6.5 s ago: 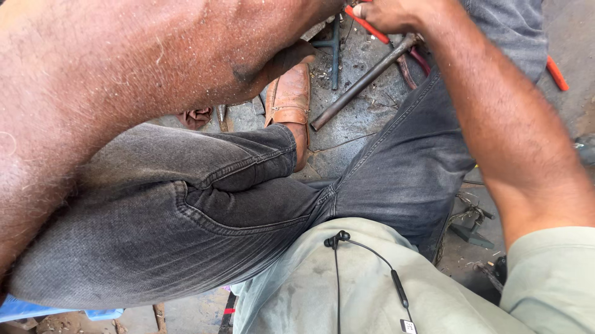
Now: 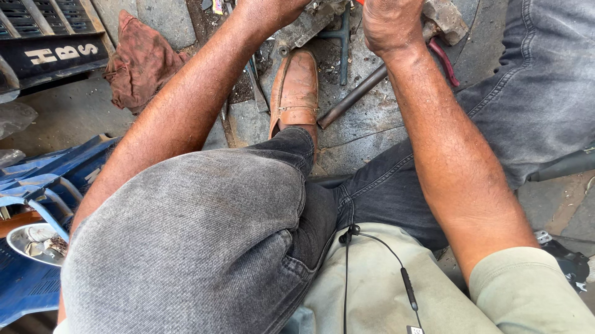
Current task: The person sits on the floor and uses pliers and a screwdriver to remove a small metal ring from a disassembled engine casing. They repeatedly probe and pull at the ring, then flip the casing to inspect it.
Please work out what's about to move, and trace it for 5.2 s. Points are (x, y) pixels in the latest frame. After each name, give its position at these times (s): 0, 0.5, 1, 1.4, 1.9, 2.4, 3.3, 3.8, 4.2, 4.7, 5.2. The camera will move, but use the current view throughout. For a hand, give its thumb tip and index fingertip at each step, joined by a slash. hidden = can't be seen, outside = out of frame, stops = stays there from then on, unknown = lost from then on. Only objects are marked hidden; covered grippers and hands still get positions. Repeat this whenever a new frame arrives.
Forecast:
small orange-handled pliers: hidden hidden outside outside outside outside outside outside (372, 43) (365, 34) outside

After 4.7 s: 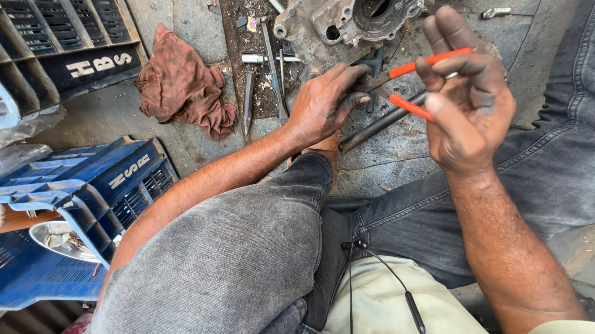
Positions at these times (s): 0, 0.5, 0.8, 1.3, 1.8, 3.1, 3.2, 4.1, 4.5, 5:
small orange-handled pliers: (402, 87) (425, 32) (405, 25) (401, 25) (396, 22) (388, 33) (389, 34) (382, 45) (379, 40) (375, 34)
left hand: (367, 100)/(365, 69) (365, 88)/(350, 43) (360, 97)/(355, 72) (358, 100)/(354, 79) (358, 99)/(353, 81) (356, 92)/(352, 78) (356, 93)/(351, 78) (373, 59)/(365, 6) (362, 63)/outside (383, 45)/outside
right hand: (438, 94)/(440, 68) (471, 42)/(475, 10) (433, 33)/outside (422, 29)/outside (411, 22)/outside (414, 40)/outside (413, 37)/outside (402, 27)/(384, 21) (389, 18)/(381, 17) (368, 40)/(371, 7)

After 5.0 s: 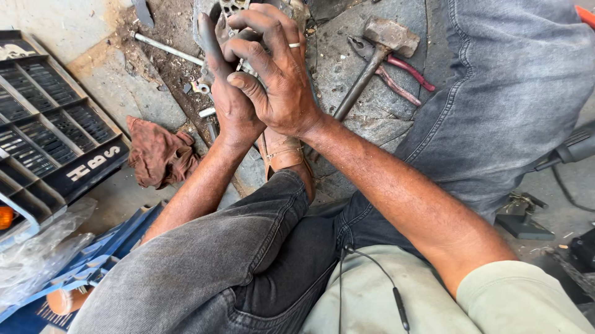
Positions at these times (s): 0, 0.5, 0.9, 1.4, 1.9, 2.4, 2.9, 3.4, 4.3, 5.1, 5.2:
small orange-handled pliers: (241, 73) (243, 68) (261, 76) (271, 77) (283, 72) (285, 66) (283, 62) (278, 59) (278, 68) (282, 76) (284, 77)
left hand: (264, 72)/(201, 33) (256, 70)/(231, 30) (281, 90)/(250, 72) (267, 95)/(257, 69) (266, 94)/(265, 66) (274, 80)/(274, 62) (262, 63)/(269, 46) (236, 59)/(260, 36) (253, 115)/(227, 62) (279, 119)/(275, 36) (294, 101)/(290, 29)
right hand: (228, 84)/(227, 55) (232, 91)/(227, 34) (277, 107)/(275, 92) (286, 103)/(273, 71) (293, 109)/(277, 74) (293, 109)/(273, 73) (289, 113)/(270, 72) (281, 106)/(267, 68) (280, 112)/(276, 95) (283, 110)/(284, 98) (285, 108)/(287, 96)

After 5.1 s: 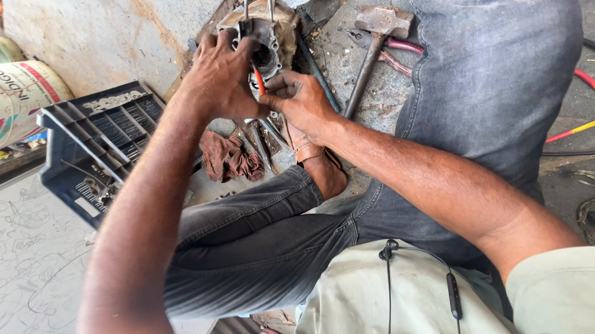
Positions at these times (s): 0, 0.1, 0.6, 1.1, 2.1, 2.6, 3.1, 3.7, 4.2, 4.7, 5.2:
small orange-handled pliers: (257, 76) (255, 76) (253, 77) (243, 70) (232, 69) (225, 69) (229, 80) (226, 73) (239, 71) (236, 75) (234, 64)
left hand: (260, 109)/(246, 48) (264, 92)/(249, 40) (231, 45)/(226, 39) (238, 79)/(212, 38) (244, 61)/(207, 50) (233, 69)/(211, 61) (227, 63)/(224, 67) (228, 60)/(223, 66) (226, 61)/(220, 65) (226, 59)/(225, 72) (223, 62)/(203, 64)
right hand: (261, 102)/(264, 93) (261, 100)/(263, 91) (261, 97)/(262, 85) (260, 100)/(259, 90) (279, 82)/(272, 74) (288, 54)/(286, 49) (296, 30)/(294, 39) (297, 21)/(292, 38) (299, 17)/(295, 36) (295, 19)/(293, 36) (283, 12)/(283, 20)

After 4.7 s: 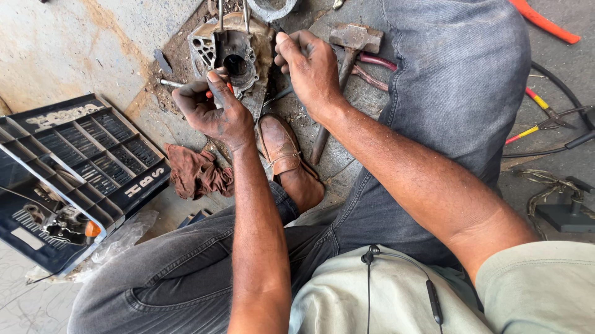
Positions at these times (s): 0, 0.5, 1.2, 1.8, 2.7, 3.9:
small orange-handled pliers: (219, 91) (215, 78) (217, 95) (225, 93) (216, 90) hidden
left hand: (210, 75)/(208, 87) (205, 76)/(182, 77) (222, 84)/(221, 88) (204, 76)/(216, 86) (212, 72)/(217, 78) (221, 63)/(221, 55)
right hand: (280, 37)/(278, 53) (270, 30)/(268, 37) (569, 28)/(554, 16) outside unknown

